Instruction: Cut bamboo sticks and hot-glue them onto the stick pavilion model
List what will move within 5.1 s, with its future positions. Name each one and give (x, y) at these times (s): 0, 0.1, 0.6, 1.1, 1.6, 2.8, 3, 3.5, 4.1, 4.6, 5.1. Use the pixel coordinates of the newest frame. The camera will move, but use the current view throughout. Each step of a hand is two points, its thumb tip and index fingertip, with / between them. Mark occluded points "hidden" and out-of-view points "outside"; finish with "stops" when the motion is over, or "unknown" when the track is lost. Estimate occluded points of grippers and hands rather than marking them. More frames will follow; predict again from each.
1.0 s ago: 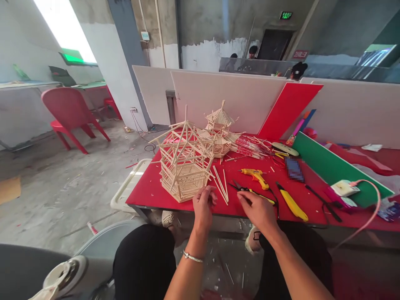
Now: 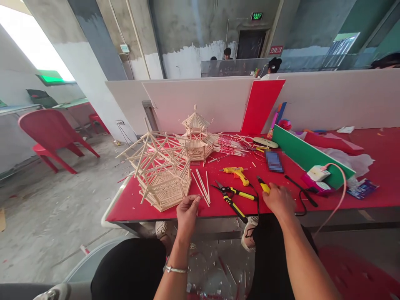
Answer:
yellow utility knife: (266, 188) (265, 189) (233, 213) (260, 184) (268, 196) stops
yellow hot glue gun: (237, 173) (237, 173) (237, 173) (237, 173) (237, 173) (241, 167) (239, 180) (208, 207) (205, 207) stops
left hand: (199, 197)/(200, 198) (198, 197)/(199, 197) (189, 196)/(194, 199) (194, 195)/(194, 196) (189, 192)/(194, 196) (185, 195)/(191, 198) (182, 193)/(190, 195) (182, 194)/(191, 191) (179, 190)/(192, 186) stops
right hand: (265, 191)/(269, 185) (267, 192)/(271, 190) (232, 212)/(228, 193) (259, 186)/(262, 180) (215, 187)/(212, 187) (243, 177)/(243, 176) (236, 188)/(238, 193) (202, 214)/(202, 205) (202, 213)/(200, 202) (203, 211)/(201, 201) (204, 210)/(201, 200)

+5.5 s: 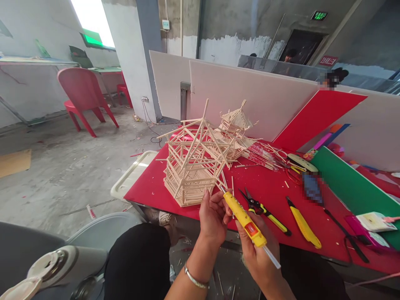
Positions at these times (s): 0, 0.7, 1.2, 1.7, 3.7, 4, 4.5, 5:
yellow hot glue gun: (244, 220) (240, 218) (240, 218) (240, 218) (304, 209) (280, 190) (266, 180) (310, 195)
short bamboo piece: (221, 195) (219, 196) (218, 195) (219, 195) hidden hidden hidden (258, 208)
left hand: (209, 187)/(232, 192) (220, 199)/(232, 191) (218, 198)/(230, 191) (218, 197)/(231, 191) (236, 217)/(238, 240) (261, 228)/(249, 235) (249, 219)/(238, 226) (265, 215)/(265, 225)
right hand: (239, 227)/(241, 213) (238, 225)/(238, 213) (237, 225)/(238, 212) (238, 225)/(238, 212) (305, 217)/(292, 210) (280, 186)/(273, 192) (272, 182)/(268, 185) (269, 214)/(251, 207)

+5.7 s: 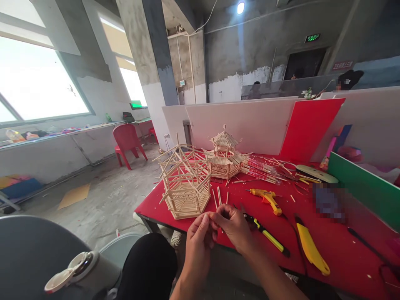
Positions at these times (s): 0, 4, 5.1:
right hand: (212, 213)/(218, 220) (207, 218)/(212, 200) (196, 224)/(197, 221)

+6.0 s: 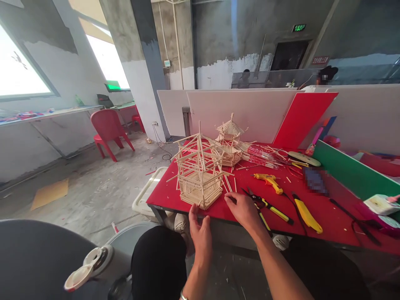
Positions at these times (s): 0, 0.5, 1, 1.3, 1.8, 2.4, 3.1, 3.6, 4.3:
left hand: (206, 216)/(195, 204) (201, 212)/(194, 205) (198, 206)/(194, 202) (206, 204)/(202, 201) (216, 204)/(221, 213) (221, 203)/(222, 213) (221, 208)/(223, 221) (219, 201)/(221, 212) (220, 202)/(221, 214)
right hand: (227, 197)/(224, 197) (224, 205)/(219, 203) (225, 203)/(220, 200) (225, 202)/(219, 200) (219, 202)/(213, 202) (221, 199)/(222, 209) (220, 204)/(226, 218) (225, 201)/(223, 210) (224, 200)/(225, 214)

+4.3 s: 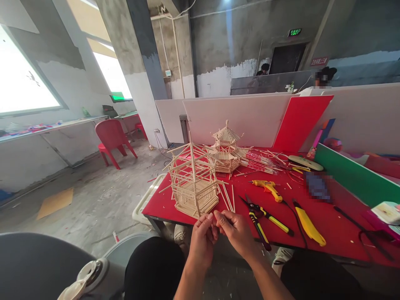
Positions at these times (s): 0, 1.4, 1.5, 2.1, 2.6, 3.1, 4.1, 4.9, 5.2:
black and yellow cutting pliers: (257, 214) (257, 214) (257, 214) (257, 214) (257, 214) (257, 214) (256, 215) (232, 222) (236, 225)
long bamboo stick: hidden (234, 204) (241, 204) (229, 237) (198, 235) (197, 234) (197, 231) stops
left hand: (213, 215)/(215, 227) (233, 214)/(237, 213) (233, 214)/(236, 213) (229, 224)/(232, 232) (199, 218)/(200, 227) (197, 215)/(198, 223) (198, 213)/(199, 214) (198, 209)/(200, 209) (199, 207)/(200, 210)
right hand: (215, 213)/(218, 228) (228, 188)/(231, 186) (227, 185)/(231, 183) (221, 211)/(223, 209) (192, 211)/(196, 211) (193, 206)/(196, 210) (259, 229)/(269, 214) (250, 249)/(224, 237) (257, 256)/(230, 240)

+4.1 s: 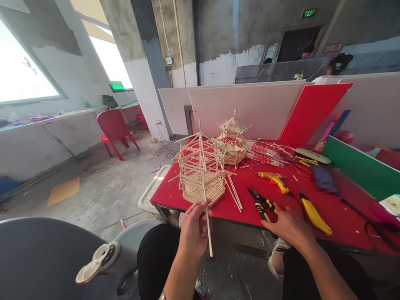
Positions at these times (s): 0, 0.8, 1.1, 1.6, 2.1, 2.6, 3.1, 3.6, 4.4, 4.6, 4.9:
black and yellow cutting pliers: (262, 205) (246, 210) (248, 213) (248, 218) (269, 217) (273, 214) (270, 216) (266, 214) (268, 210) (268, 210) (267, 207)
long bamboo stick: (208, 218) (207, 217) (208, 217) (211, 227) (235, 233) (248, 205) (252, 203) (252, 202) (247, 200) stops
left hand: (208, 202)/(209, 202) (208, 197)/(209, 198) (209, 196)/(209, 199) (214, 201)/(215, 205) (246, 204)/(244, 209) (256, 200)/(252, 208) (258, 200)/(254, 210) (258, 199)/(255, 209) (254, 196)/(251, 206) (254, 196)/(250, 206) (252, 196)/(249, 202)
right hand: (265, 218)/(275, 205) (262, 235)/(234, 225) (267, 242)/(240, 227) (267, 242)/(248, 235) (288, 246)/(262, 231) (282, 238)/(257, 211) (280, 241)/(255, 208) (280, 243)/(255, 210) (279, 237)/(252, 206) (278, 235)/(252, 206) (275, 232)/(252, 202)

